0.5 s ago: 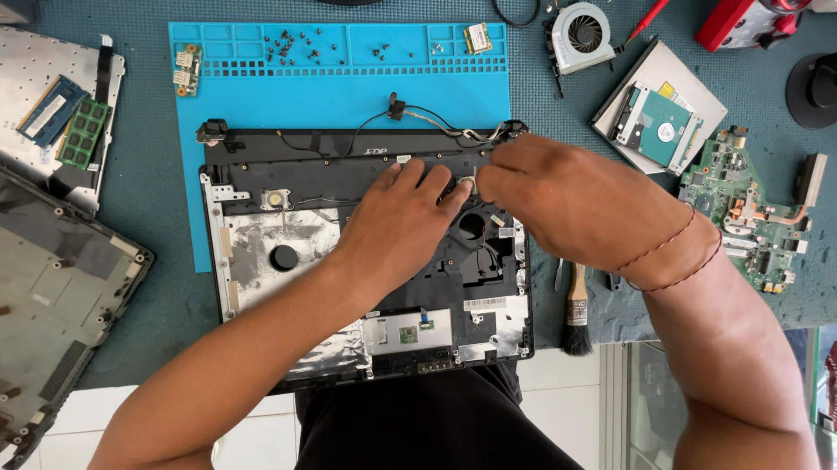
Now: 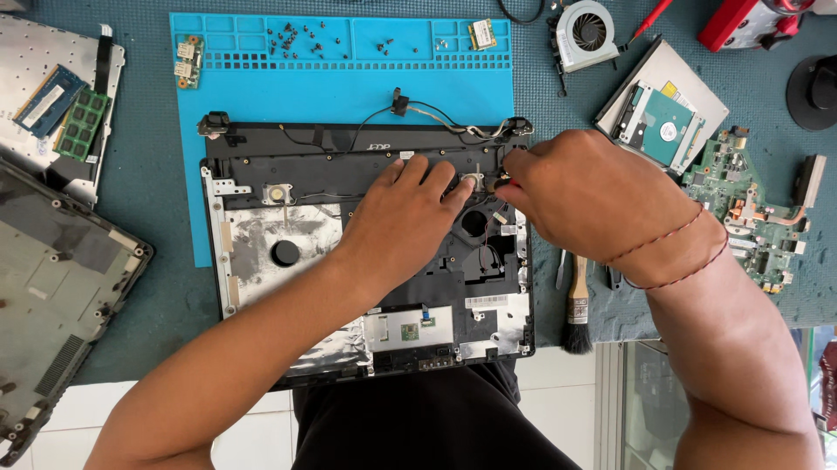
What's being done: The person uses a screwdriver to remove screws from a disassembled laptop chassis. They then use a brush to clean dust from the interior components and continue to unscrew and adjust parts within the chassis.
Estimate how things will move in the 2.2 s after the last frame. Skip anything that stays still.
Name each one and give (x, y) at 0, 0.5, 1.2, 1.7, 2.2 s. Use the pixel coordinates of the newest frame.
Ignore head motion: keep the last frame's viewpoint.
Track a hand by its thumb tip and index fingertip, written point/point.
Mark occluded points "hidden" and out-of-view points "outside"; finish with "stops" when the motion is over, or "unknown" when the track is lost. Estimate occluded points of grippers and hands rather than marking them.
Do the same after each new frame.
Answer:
right hand: (501, 192)/(541, 186) (507, 193)/(550, 186) (552, 182)/(537, 204) (507, 203)/(543, 197) (511, 195)/(557, 204)

